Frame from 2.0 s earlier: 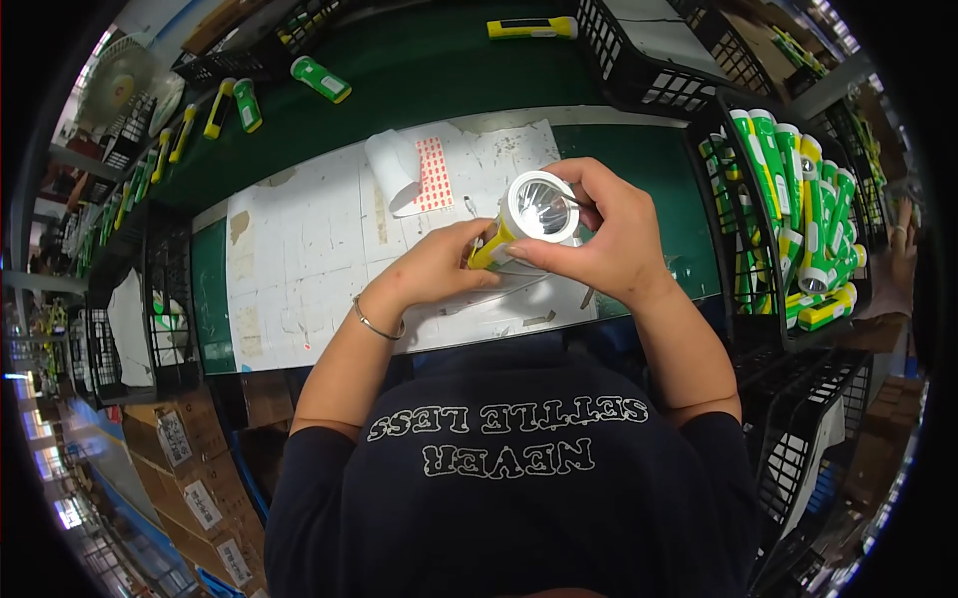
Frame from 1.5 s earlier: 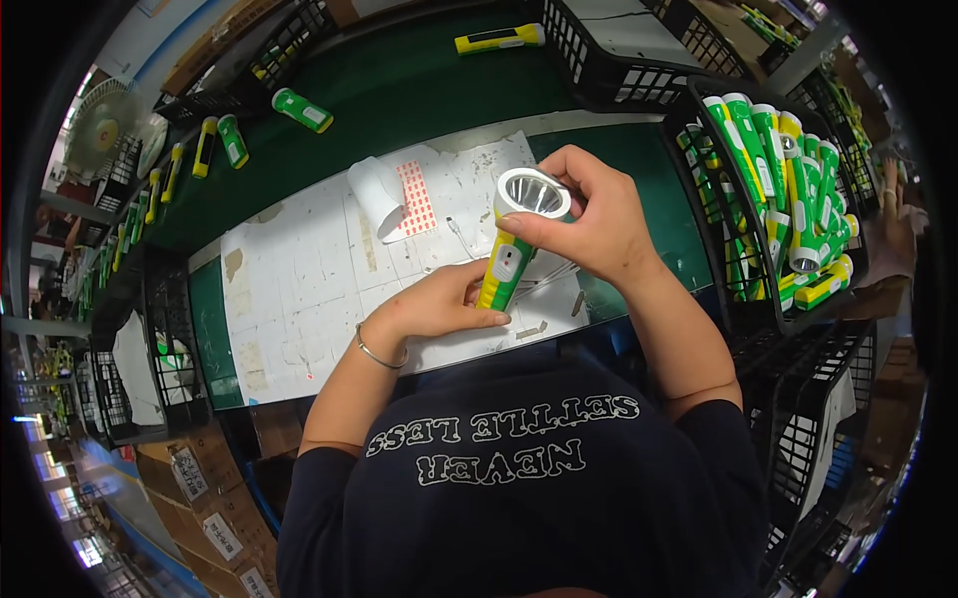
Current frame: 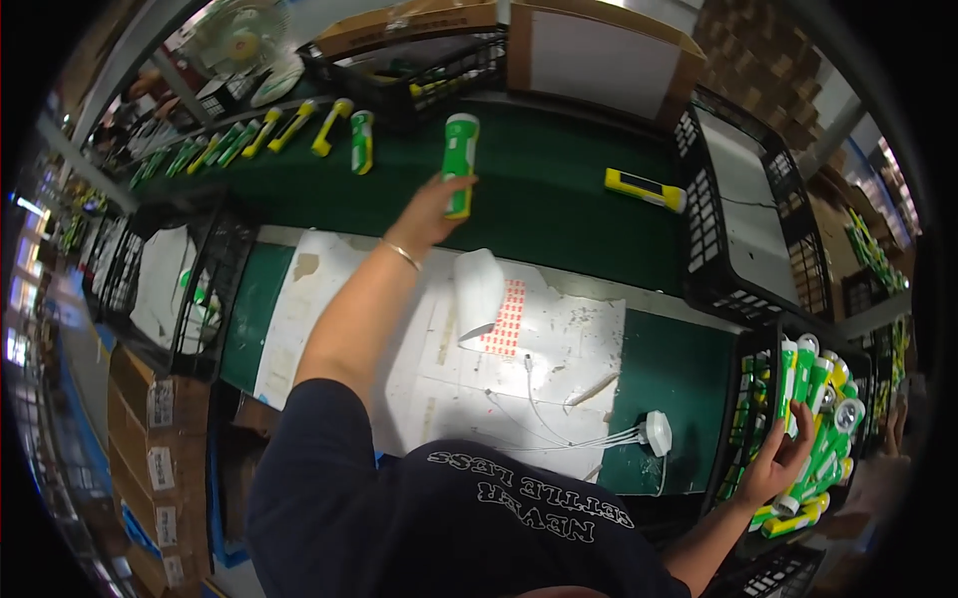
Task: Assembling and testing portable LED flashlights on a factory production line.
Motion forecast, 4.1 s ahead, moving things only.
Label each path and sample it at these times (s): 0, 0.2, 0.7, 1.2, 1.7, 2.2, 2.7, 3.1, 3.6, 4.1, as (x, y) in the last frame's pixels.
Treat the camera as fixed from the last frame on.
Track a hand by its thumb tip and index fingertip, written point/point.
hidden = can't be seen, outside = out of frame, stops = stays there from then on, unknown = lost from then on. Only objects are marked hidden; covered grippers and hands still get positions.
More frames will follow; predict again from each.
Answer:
green and yellow flashlight: (458, 164) (457, 238) (521, 387) (533, 423) (536, 472) (543, 476) (542, 476) (535, 433) (527, 448) (523, 450)
white multi-head charging cable: (576, 443) (576, 443) (556, 438) (561, 432) (588, 456) stops
thin metal tool: hidden hidden (569, 454) (550, 434) hidden hidden hidden hidden hidden hidden
left hand: (474, 182)/(476, 176) (469, 213)/(493, 216) (526, 324)/(546, 332) (535, 346)/(552, 357) (543, 347)/(565, 353) (572, 362)/(577, 338) (561, 359)/(576, 348) (542, 358)/(549, 363) (542, 369)/(548, 361) (522, 355)/(543, 348)
right hand: (781, 428)/(802, 409) (711, 402)/(729, 375) (550, 462)/(556, 438) (564, 444)/(560, 441) (518, 465)/(508, 468) (511, 470)/(502, 474) (500, 467)/(501, 483) (550, 431)/(527, 444) (540, 426)/(552, 432) (520, 422)/(552, 429)

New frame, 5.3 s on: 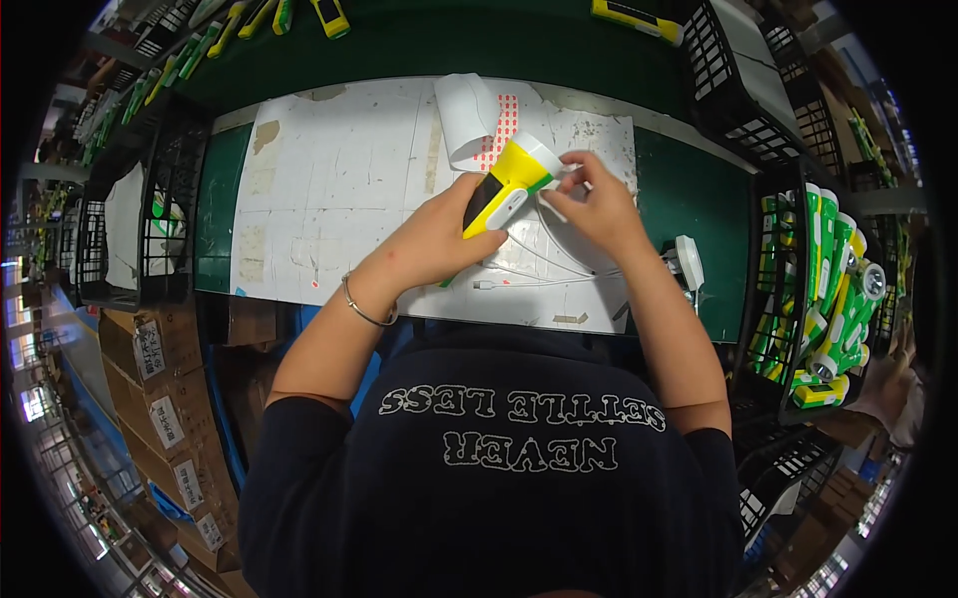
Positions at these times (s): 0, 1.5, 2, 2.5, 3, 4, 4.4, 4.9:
green and yellow flashlight: (858, 312) (858, 312) (858, 312) (858, 312) (858, 312) (858, 312) (858, 312) (861, 293)
green and yellow flashlight: (498, 199) (512, 165) (567, 246) (530, 225) (539, 213) (827, 210) (848, 358) (853, 361)
white multi-head charging cable: (566, 254) (578, 254) (619, 270) stops
thin metal tool: hidden (579, 198) (588, 210) (596, 223) hidden hidden hidden hidden
left hand: (502, 239)/(491, 190) (517, 207)/(493, 149) (566, 301)/(566, 233) (542, 191)/(555, 196) (542, 169)/(573, 189) (491, 144)/(546, 141) (525, 158)/(562, 159) (518, 147)/(548, 148)
right hand: (546, 202)/(557, 170) (564, 215)/(565, 225) (610, 183)/(604, 190) (628, 206)/(601, 213) (581, 251)/(559, 266) (784, 258)/(784, 258) (842, 355)/(833, 375) (844, 270)/(877, 268)

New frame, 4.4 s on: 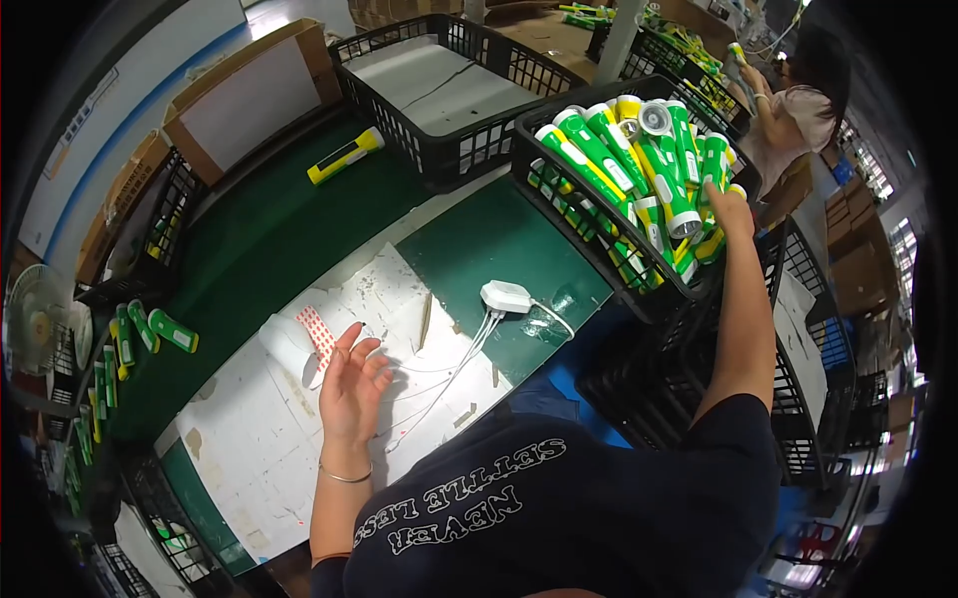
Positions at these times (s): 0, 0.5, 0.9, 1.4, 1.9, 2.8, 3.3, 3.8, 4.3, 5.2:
green and yellow flashlight: (663, 151) (654, 138) (665, 101) (663, 98) hidden hidden hidden hidden hidden hidden
green and yellow flashlight: (344, 155) (344, 155) (344, 155) (344, 155) (355, 152) (340, 327) (371, 375) (376, 375) (359, 378) (377, 396)
thin metal tool: hidden hidden hidden hidden hidden hidden (418, 374) (398, 381) hidden hidden
left hand: (332, 352)/(357, 328) (327, 345)/(346, 326) (327, 345)/(342, 328) (352, 337)/(364, 323) (345, 357)/(357, 344) (310, 307)/(340, 302) (337, 350)/(370, 343) (348, 351)/(369, 343) (318, 361)/(349, 345) (375, 451)/(354, 427)
right hand: (706, 183)/(721, 200) (637, 137)/(657, 98) (670, 110)/(694, 90) (664, 89)/(675, 78) (350, 168)/(337, 151) (397, 383)/(377, 341) (430, 381)/(429, 367) (412, 394)/(416, 384) (398, 424)/(424, 405) (424, 385)/(379, 338)

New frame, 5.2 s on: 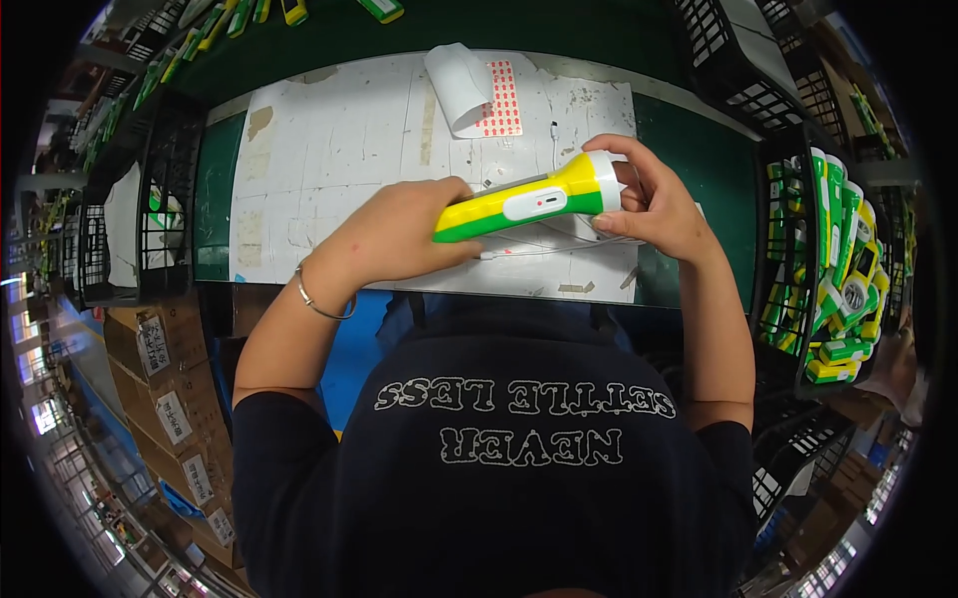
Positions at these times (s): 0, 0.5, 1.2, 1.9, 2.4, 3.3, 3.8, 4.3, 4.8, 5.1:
green and yellow flashlight: (527, 200) (487, 200) (485, 176) (517, 170) (497, 142) (674, 164) (864, 266) (874, 278) (862, 280) (862, 280)
green and yellow flashlight: (380, 7) (380, 7) (380, 7) (380, 7) (380, 7) (380, 7) outside outside outside (510, 72)
white multi-head charging cable: (576, 245) (579, 236) (581, 226) (587, 235) (578, 240) (587, 240) stops
thin metal tool: hidden hidden (571, 140) (574, 161) (564, 170) hidden hidden hidden hidden (615, 202)
left hand: (472, 251)/(467, 210) (515, 220)/(499, 175) (515, 187)/(491, 144) (535, 192)/(508, 130) (510, 177)/(489, 121) (487, 197)/(506, 140) (447, 21)/(441, 6) (441, 9)/outside outside (481, 39)/(533, 36)
right hand: (591, 233)/(582, 152) (556, 139)/(571, 130) (553, 149)/(554, 149) (554, 176)/(554, 180) (550, 187)/(551, 193) (736, 179)/(744, 174) (856, 292)/(867, 318) (843, 293)/(860, 304) (746, 178)/(762, 157) (580, 215)/(584, 187)

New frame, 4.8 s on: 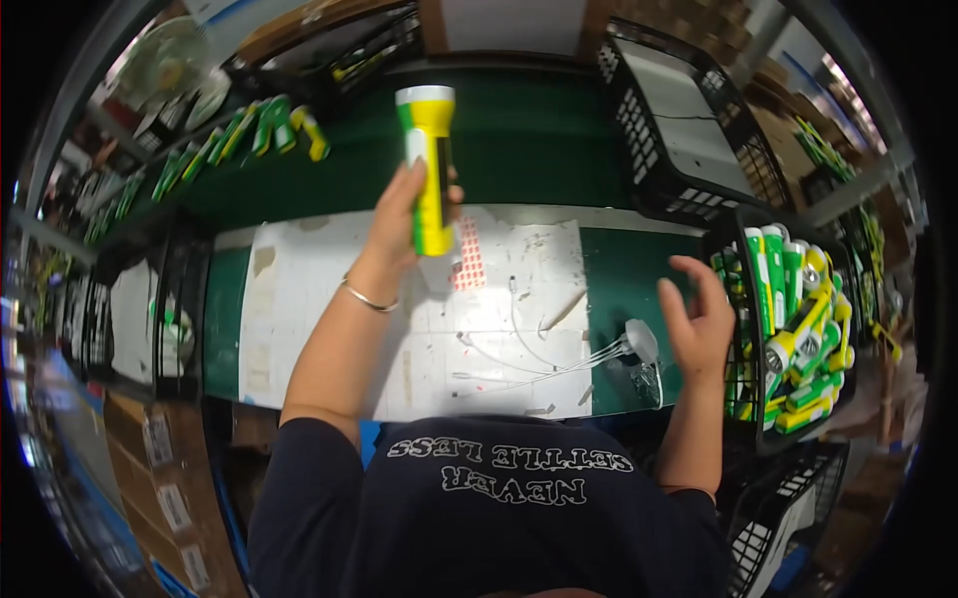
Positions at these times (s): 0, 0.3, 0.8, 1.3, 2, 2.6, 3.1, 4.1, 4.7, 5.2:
green and yellow flashlight: (430, 169) (461, 248) (481, 310) (488, 309) (478, 315) (481, 341) (463, 330) (478, 302) (477, 307) (462, 280)
white multi-head charging cable: (558, 368) (558, 368) (558, 368) (558, 368) (558, 368) (558, 368) (558, 368) (543, 358) (543, 359) (531, 369)
thin metal tool: hidden (553, 342) (541, 363) (522, 345) hidden hidden hidden (535, 290) (527, 293) hidden
left hand: (418, 164)/(435, 153) (435, 220)/(476, 211) (474, 272)/(501, 279) (486, 276)/(505, 287) (466, 275)/(494, 278) (478, 362)/(484, 319) (467, 366)/(464, 320) (484, 328)/(462, 279) (481, 323)/(458, 282) (484, 316)/(466, 267)
right hand: (665, 293)/(680, 268) (524, 358)/(527, 333) (523, 379)/(523, 361) (533, 356)/(533, 352) (483, 394)/(513, 388) (528, 352)/(528, 295) (519, 327)/(517, 279) (511, 311)/(512, 308) (505, 313)/(507, 314) (500, 355)/(503, 303)

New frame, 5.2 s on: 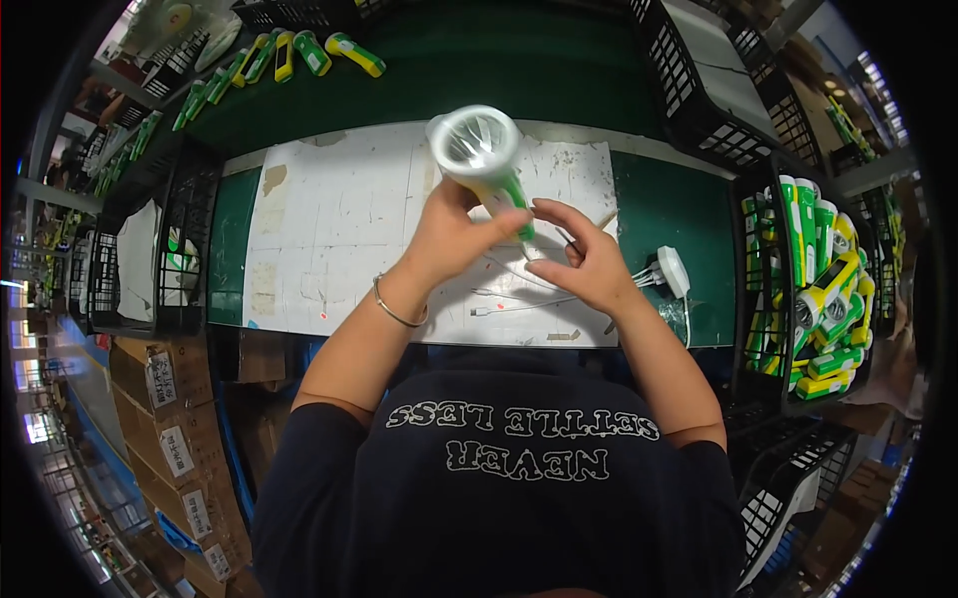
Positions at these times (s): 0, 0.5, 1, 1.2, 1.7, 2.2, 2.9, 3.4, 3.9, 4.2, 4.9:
green and yellow flashlight: (497, 176) (534, 198) (868, 244) (857, 323) (837, 348) hidden hidden hidden hidden hidden hidden
green and yellow flashlight: (355, 54) (355, 54) (355, 54) (355, 54) (357, 60) (354, 72) (487, 207) (508, 233) (520, 230) (517, 239) (509, 239)
thin metal tool: hidden hidden hidden hidden hidden hidden (587, 258) (578, 277) (547, 254) hidden hidden
left hand: (519, 216)/(502, 167) (557, 246)/(548, 180) (458, 170)/(461, 145) (419, 120)/(412, 103) (384, 80)/(371, 66) (362, 78)/(358, 86) (477, 172)/(512, 183) (503, 191)/(529, 208) (524, 197)/(541, 205) (506, 197)/(536, 204) (534, 232)/(528, 203)
right hand: (533, 266)/(537, 213) (534, 277)/(548, 234) (843, 276)/(827, 288) (842, 341)/(832, 365) (812, 352)/(810, 383) (778, 275)/(780, 287) (579, 267)/(594, 256) (565, 285)/(581, 278) (552, 263)/(562, 263) (534, 289)/(547, 289) (563, 241)/(597, 260)

